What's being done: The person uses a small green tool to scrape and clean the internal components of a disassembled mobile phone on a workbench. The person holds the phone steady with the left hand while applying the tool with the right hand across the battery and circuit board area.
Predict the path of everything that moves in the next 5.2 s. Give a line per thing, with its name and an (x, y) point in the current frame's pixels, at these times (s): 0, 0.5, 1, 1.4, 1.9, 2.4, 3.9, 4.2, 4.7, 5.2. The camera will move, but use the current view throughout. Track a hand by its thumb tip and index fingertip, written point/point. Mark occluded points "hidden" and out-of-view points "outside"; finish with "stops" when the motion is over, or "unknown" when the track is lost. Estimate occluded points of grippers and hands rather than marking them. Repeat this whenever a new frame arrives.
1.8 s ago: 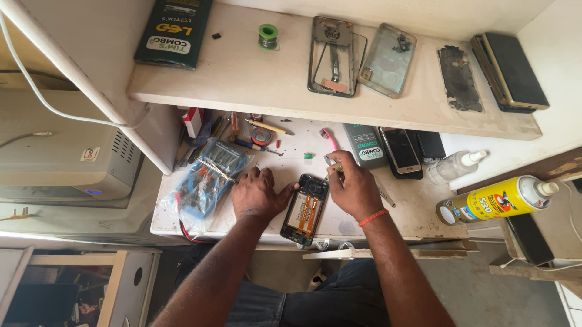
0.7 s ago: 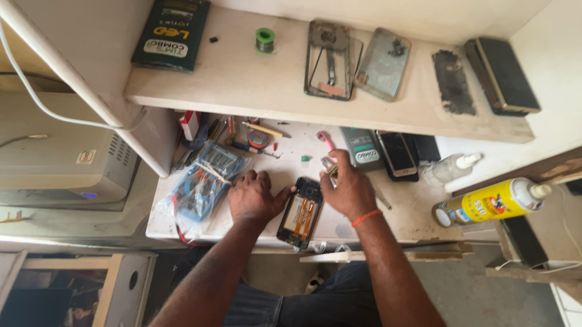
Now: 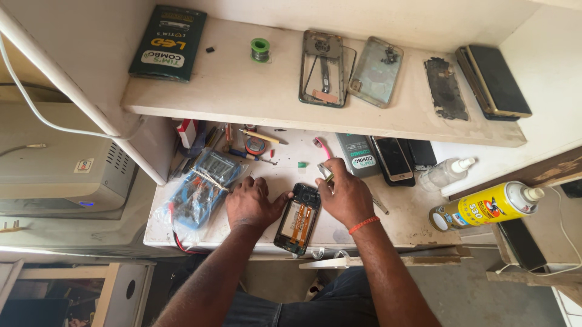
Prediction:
small green hand tool: (328, 179) (326, 181) (320, 181) (319, 179) (317, 179) hidden (326, 178) (323, 178) (318, 179) (314, 176)
left hand: (292, 196)/(264, 193) (292, 195)/(263, 193) (290, 196)/(262, 194) (288, 196)/(262, 196) (290, 195)/(259, 191) (291, 204)/(282, 184) (295, 204)/(292, 179) (294, 204)/(289, 180) (288, 202)/(284, 179) (283, 200)/(278, 179)
right hand: (322, 182)/(328, 165) (320, 182)/(325, 165) (319, 184)/(320, 166) (316, 183)/(319, 165) (316, 186)/(316, 167) (311, 183)/(315, 165) (320, 180)/(324, 163) (318, 181)/(322, 162) (315, 181)/(318, 161) (307, 180)/(312, 162)

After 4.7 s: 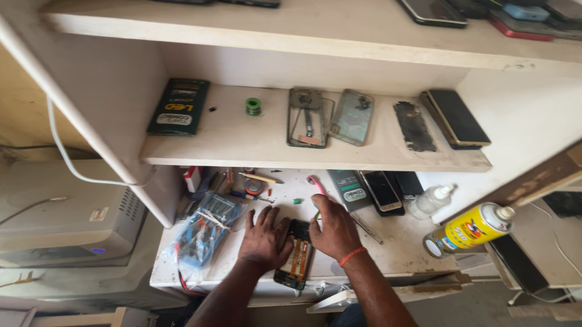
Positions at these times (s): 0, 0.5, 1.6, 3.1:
right hand: (314, 218)/(315, 198) (307, 217)/(311, 199) (310, 217)/(312, 197) (301, 214)/(305, 197)

